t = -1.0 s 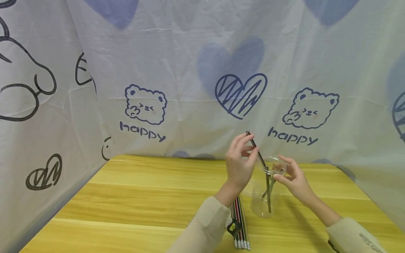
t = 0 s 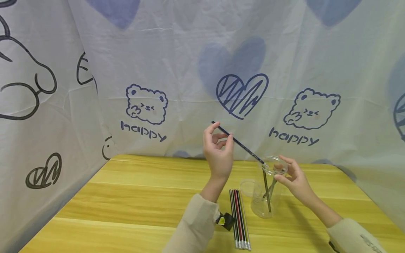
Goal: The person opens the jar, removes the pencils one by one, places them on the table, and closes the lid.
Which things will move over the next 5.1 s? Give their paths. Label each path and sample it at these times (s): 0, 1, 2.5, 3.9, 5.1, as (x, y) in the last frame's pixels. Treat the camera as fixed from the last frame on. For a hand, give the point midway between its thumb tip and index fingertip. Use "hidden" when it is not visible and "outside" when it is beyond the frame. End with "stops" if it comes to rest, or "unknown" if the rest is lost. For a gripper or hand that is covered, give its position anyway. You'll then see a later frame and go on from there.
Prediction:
dark blue pencil: (240, 144) (237, 161) (230, 192) (229, 213) (231, 218)
left hand: (223, 129) (223, 140) (221, 164) (226, 185) (227, 192)

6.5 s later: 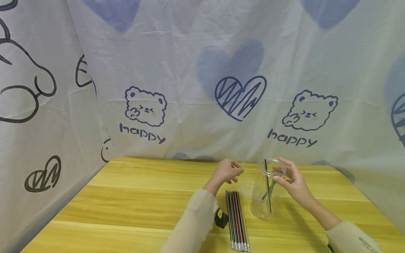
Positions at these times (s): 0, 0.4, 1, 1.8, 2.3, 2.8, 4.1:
left hand: (239, 167) (243, 164) (247, 161) (261, 159) (263, 160) (264, 162) (268, 164)

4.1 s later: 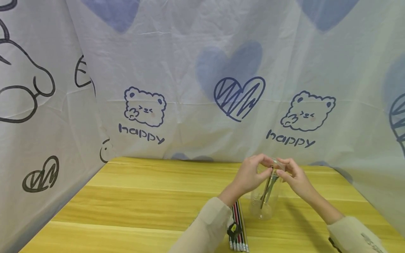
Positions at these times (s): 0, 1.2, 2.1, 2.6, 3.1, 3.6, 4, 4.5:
black pencil: (267, 186) (263, 163) (249, 148) (241, 146) (235, 152) (236, 174) (234, 181) (231, 187)
left hand: (267, 164) (251, 141) (234, 131) (225, 130) (220, 132) (225, 146) (223, 152) (221, 159)

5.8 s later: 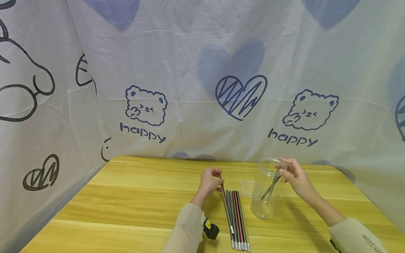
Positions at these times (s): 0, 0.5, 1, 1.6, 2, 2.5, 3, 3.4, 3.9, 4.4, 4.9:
black pencil: (227, 203) (225, 210) (227, 214) (227, 216) stops
left hand: (221, 174) (222, 181) (224, 187) (225, 190) (225, 192) (226, 188) (229, 181) (234, 177) (238, 173) (243, 169) (250, 165)

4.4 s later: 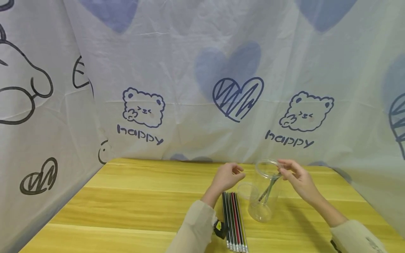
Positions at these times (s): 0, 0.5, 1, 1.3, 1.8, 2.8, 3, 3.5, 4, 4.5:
teal pencil: (269, 190) (269, 190) (269, 190) (269, 190) (269, 190) (269, 192) (270, 191) (270, 188) (270, 183) (267, 177)
left hand: (241, 170) (247, 166) (255, 164) (262, 166) (266, 173) (270, 174) (270, 174) (270, 173) (267, 163) (263, 157)

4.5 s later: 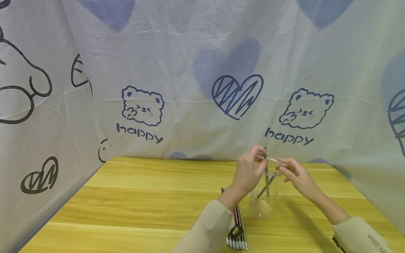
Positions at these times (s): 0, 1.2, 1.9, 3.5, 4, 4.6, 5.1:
teal pencil: (266, 175) (261, 163) (253, 156) (233, 166) (231, 176) (224, 190) (222, 199)
left hand: (262, 155) (250, 144) (237, 138) (218, 137) (218, 148) (216, 161) (216, 171)

